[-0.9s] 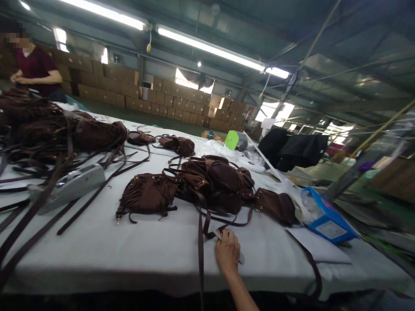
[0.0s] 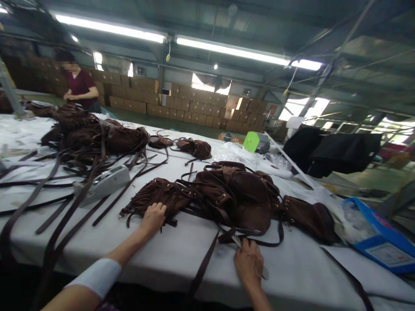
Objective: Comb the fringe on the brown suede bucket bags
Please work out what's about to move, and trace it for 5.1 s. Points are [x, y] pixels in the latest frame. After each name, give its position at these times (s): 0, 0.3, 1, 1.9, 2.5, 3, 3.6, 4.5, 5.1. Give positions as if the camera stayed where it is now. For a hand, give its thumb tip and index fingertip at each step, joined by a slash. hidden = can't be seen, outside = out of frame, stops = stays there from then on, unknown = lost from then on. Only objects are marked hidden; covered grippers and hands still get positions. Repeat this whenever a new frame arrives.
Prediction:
brown suede fringed bucket bag: [159, 200] [152, 242] [140, 289] outside outside outside outside [129, 295] [129, 310]
small white comb: [250, 257] [249, 256] hidden [220, 269] [147, 310] [186, 280] [143, 276] [138, 264] [213, 278]
left hand: [162, 214]/[164, 212] [171, 251]/[173, 248] [161, 225]/[158, 220] [125, 268]/[134, 273] [135, 252]/[142, 266] [129, 236]/[141, 244] [136, 247]/[138, 254] [131, 260]/[136, 261] [135, 265]/[143, 279]

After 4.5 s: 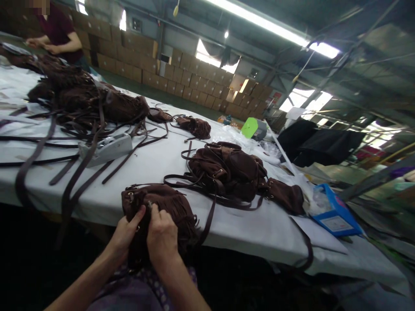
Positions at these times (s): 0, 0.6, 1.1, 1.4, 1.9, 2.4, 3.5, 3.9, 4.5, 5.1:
brown suede fringed bucket bag: [161, 220] [167, 229] [167, 233] [169, 229] [170, 206] [171, 195] [173, 214] [163, 201] [155, 209] [158, 208]
small white comb: [153, 212] [210, 227] [199, 221] [227, 246] [207, 227] [186, 215] [218, 217] [216, 214] [179, 247] [191, 224]
left hand: [147, 208]/[150, 211] [151, 212]/[156, 223] [155, 220]/[145, 237] [148, 210]/[139, 225] [151, 197]/[144, 203] [153, 184]/[151, 196] [145, 209]/[138, 215] [144, 197]/[135, 208] [139, 189]/[144, 200] [150, 183]/[146, 166]
right hand: [156, 218]/[155, 202] [209, 220]/[205, 211] [201, 221]/[197, 209] [224, 222]/[219, 216] [206, 223]/[202, 212] [180, 212]/[173, 213] [217, 216]/[213, 210] [217, 211]/[213, 202] [171, 249]/[162, 246] [185, 222]/[178, 217]

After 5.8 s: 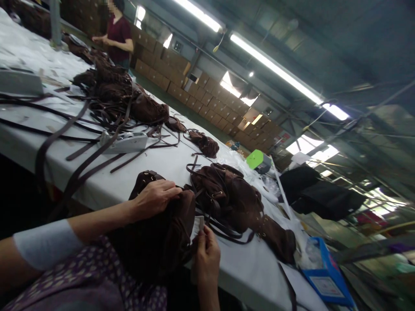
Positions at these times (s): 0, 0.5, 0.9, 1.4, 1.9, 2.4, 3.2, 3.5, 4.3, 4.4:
brown suede fringed bucket bag: [159, 226] [159, 222] [160, 217] [168, 205] [166, 213] [173, 199] [177, 199] [170, 212] [172, 217] [168, 220]
small white comb: [196, 246] [178, 263] [201, 236] [174, 283] [203, 232] [166, 286] [182, 228] [187, 211] [176, 236] [179, 231]
left hand: [177, 193]/[181, 194] [185, 187]/[183, 190] [200, 198]/[195, 199] [202, 180]/[200, 180] [201, 193]/[200, 193] [203, 175]/[201, 176] [205, 176]/[202, 175] [209, 193]/[208, 191] [192, 177]/[192, 178] [187, 179]/[188, 173]
right hand: [203, 229]/[199, 225] [181, 268]/[172, 251] [198, 230]/[189, 214] [168, 276]/[162, 268] [197, 231]/[186, 219] [167, 279]/[158, 270] unknown

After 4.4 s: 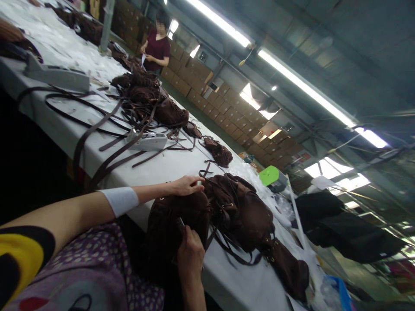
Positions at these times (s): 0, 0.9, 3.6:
brown suede fringed bucket bag: [178, 223] [176, 226] [173, 208]
small white comb: [187, 237] [181, 248] hidden
left hand: [202, 186]/[203, 180] [181, 200]/[180, 184] [183, 181]/[174, 182]
right hand: [188, 237]/[183, 227] [183, 229]/[180, 226] unknown

